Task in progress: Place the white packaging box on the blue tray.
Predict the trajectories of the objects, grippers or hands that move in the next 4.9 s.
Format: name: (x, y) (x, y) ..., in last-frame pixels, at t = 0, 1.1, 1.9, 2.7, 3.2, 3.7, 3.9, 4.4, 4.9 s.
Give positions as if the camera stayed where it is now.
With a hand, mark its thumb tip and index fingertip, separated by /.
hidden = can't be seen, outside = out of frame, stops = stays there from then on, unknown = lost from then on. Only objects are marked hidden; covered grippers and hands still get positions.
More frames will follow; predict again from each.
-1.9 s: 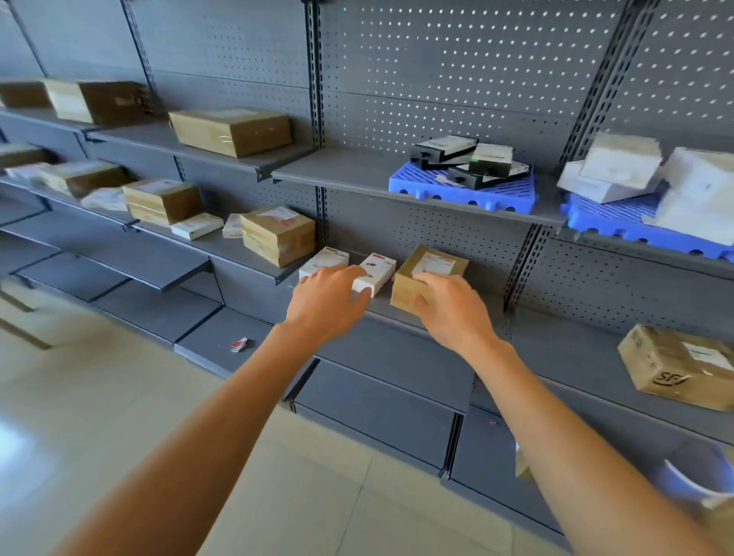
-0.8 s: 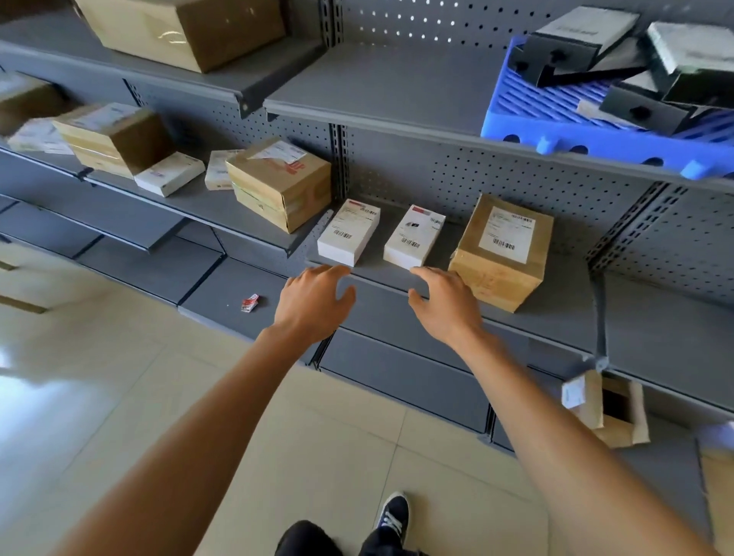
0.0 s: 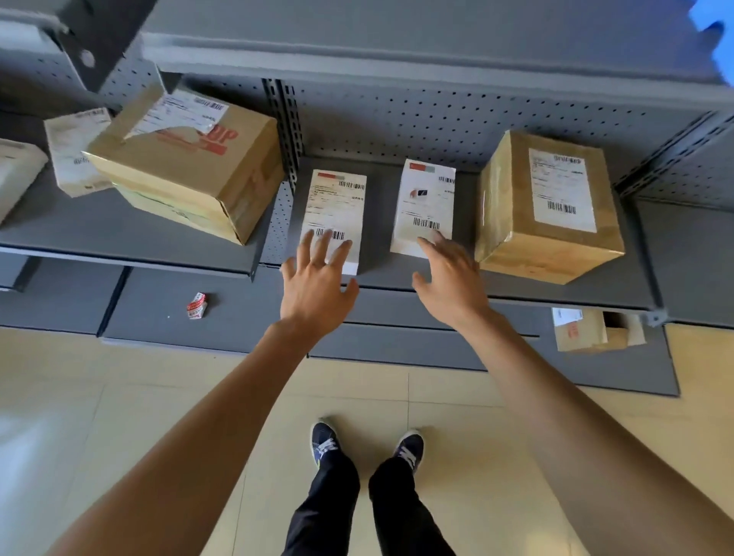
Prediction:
white box with red stripe and shipping label: (334, 218) (336, 218) (331, 222) (352, 242) (641, 476) hidden hidden hidden hidden
white box with red stripe and product picture: (424, 209) (424, 220) (421, 236) (459, 263) outside hidden hidden hidden hidden
left hand: (356, 275)/(346, 237) (358, 271)/(337, 229) (346, 278)/(340, 236) (355, 310)/(362, 261) (548, 491)/(596, 445) outside unknown
right hand: (418, 272)/(422, 239) (389, 259)/(413, 225) (395, 279)/(412, 246) (436, 316)/(455, 274) (709, 551)/outside outside unknown

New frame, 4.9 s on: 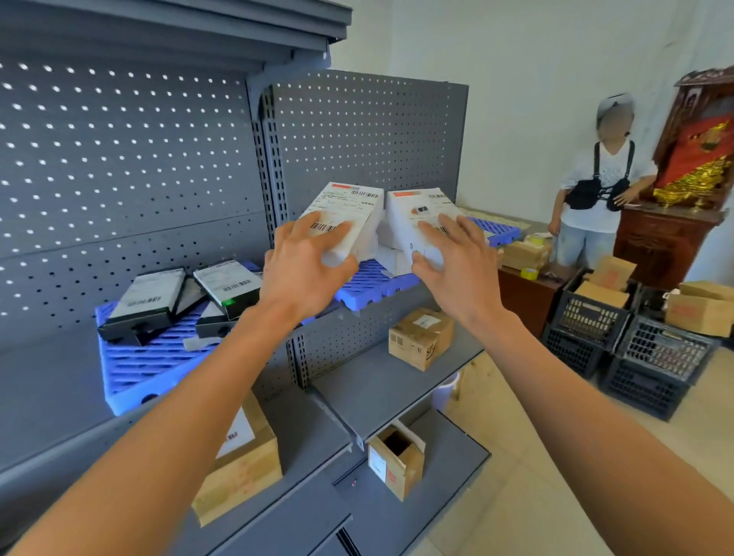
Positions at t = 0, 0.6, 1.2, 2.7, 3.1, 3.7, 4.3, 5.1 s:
white box with red stripe and shipping label: (343, 220) (351, 194) (344, 201) (379, 241) hidden hidden hidden hidden
white box with red stripe and product picture: (424, 225) (415, 193) (398, 199) (443, 237) hidden hidden hidden hidden
left hand: (351, 258)/(345, 221) (353, 216)/(344, 193) (352, 218)/(338, 199) outside unknown
right hand: (420, 255)/(426, 226) (404, 215)/(408, 199) (391, 222)/(399, 201) (219, 521)/(192, 482) unknown

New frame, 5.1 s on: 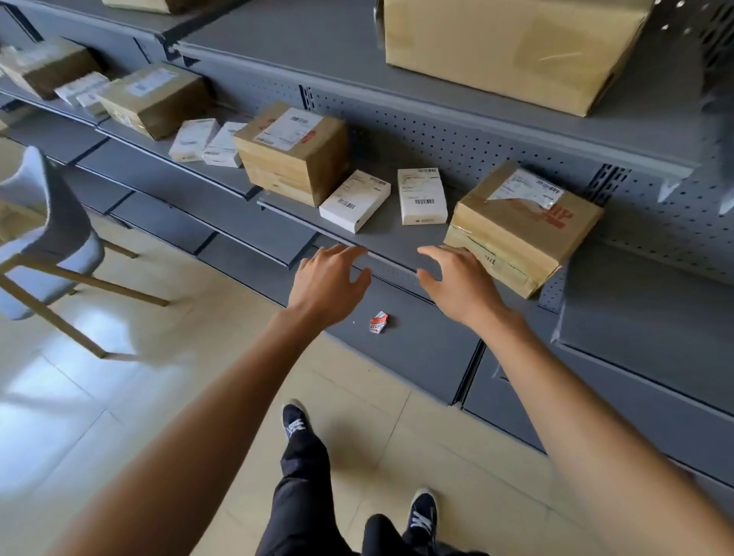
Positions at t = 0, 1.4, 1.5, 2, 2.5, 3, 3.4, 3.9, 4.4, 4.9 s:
flat white box with shipping label: (356, 201) (356, 201) (356, 201) (352, 202) (350, 208) (352, 207) (385, 232) (560, 391) outside outside
flat white box with shipping label: (422, 195) (422, 195) (422, 195) (413, 213) (403, 229) (409, 236) (477, 288) outside hidden hidden
left hand: (370, 267)/(366, 247) (354, 231)/(359, 210) (353, 232)/(358, 211) (353, 233)/(357, 210) (345, 240)/(352, 218) (341, 240)/(352, 222) (362, 279)/(378, 258) (489, 473)/(531, 446) outside outside
right hand: (424, 270)/(423, 248) (390, 250)/(396, 235) (390, 247)/(397, 233) (382, 237)/(401, 222) (377, 252)/(392, 237) (383, 256)/(401, 242) (427, 316)/(458, 301) outside unknown

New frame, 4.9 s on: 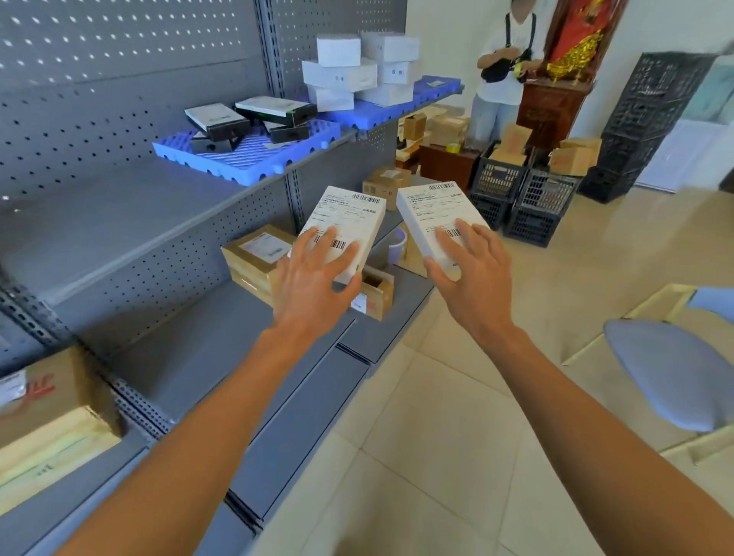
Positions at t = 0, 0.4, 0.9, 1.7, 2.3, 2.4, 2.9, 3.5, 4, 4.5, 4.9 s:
flat white box with shipping label: (341, 232) (417, 176) (476, 131) (466, 87) (442, 61) (435, 60) (412, 63) (402, 72) stops
flat white box with shipping label: (443, 224) (503, 179) (543, 136) (510, 94) (472, 65) (467, 63) (442, 60) (431, 68) (437, 70) stops
left hand: (354, 274)/(350, 249) (422, 216)/(420, 194) (482, 163)/(477, 146) (475, 108)/(469, 95) (453, 75)/(443, 67) (449, 73)/(438, 66) (427, 69)/(417, 64) (418, 77)/(405, 72) (439, 77)/(427, 71) (455, 89)/(441, 84) (457, 109)/(439, 105)
right hand: (433, 258)/(444, 233) (489, 207)/(502, 187) (533, 158)/(543, 142) (507, 109)/(511, 98) (475, 78)/(474, 69) (470, 75)/(467, 67) (448, 68)/(443, 62) (436, 75)/(431, 67) (449, 79)/(441, 70) (458, 90)/(448, 86) (455, 104)/(439, 101)

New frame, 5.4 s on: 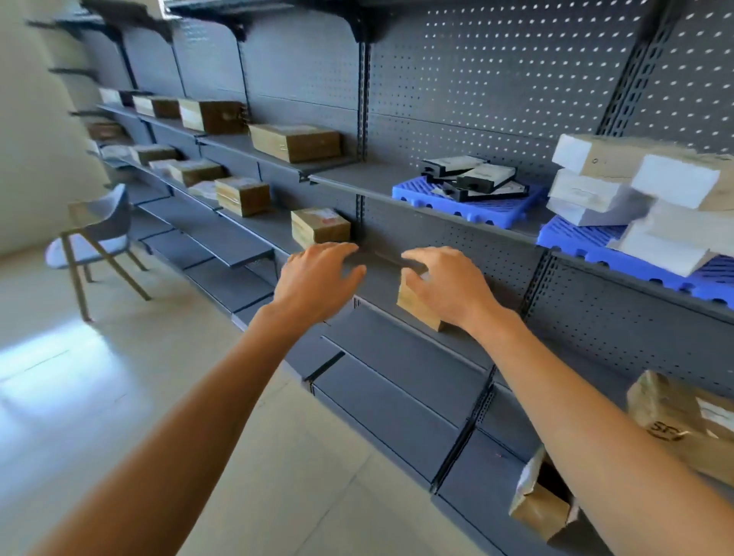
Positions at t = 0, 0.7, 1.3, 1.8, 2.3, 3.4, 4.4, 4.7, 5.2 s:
left hand: (367, 264)/(356, 242) (219, 257)/(209, 243) (174, 230)/(163, 223) (111, 200)/(105, 194) (105, 189)/(100, 185) (119, 167)/(119, 164) (180, 180)/(184, 174) (191, 185)/(196, 181) (192, 193)/(202, 189)
right hand: (407, 267)/(405, 253) (256, 250)/(254, 240) (205, 229)/(202, 223) (146, 204)/(148, 201) (137, 192)/(138, 191) (146, 169)/(150, 169) (194, 184)/(200, 182) (201, 192)/(209, 187) (203, 198)/(212, 190)

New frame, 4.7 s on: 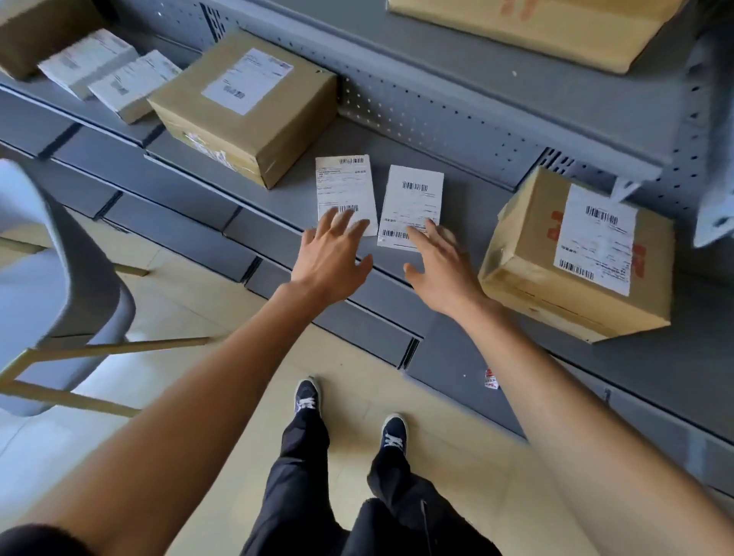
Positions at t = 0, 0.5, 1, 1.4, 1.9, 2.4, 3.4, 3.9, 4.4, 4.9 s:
flat white box with shipping label: (345, 194) (345, 191) (337, 201) (338, 203) (338, 208) (318, 213) outside outside outside hidden
flat white box with two-barcode label: (411, 207) (411, 206) (407, 213) (409, 215) (404, 235) (394, 268) outside outside outside hidden
left hand: (373, 252)/(365, 215) (355, 252)/(364, 219) (327, 234)/(333, 231) (348, 247)/(345, 215) (334, 255)/(340, 226) (306, 256)/(319, 230) outside outside outside outside
right hand: (408, 263)/(412, 225) (390, 256)/(398, 217) (379, 246)/(394, 234) (378, 251)/(401, 223) (372, 270)/(395, 245) (369, 302)/(391, 277) outside outside outside unknown

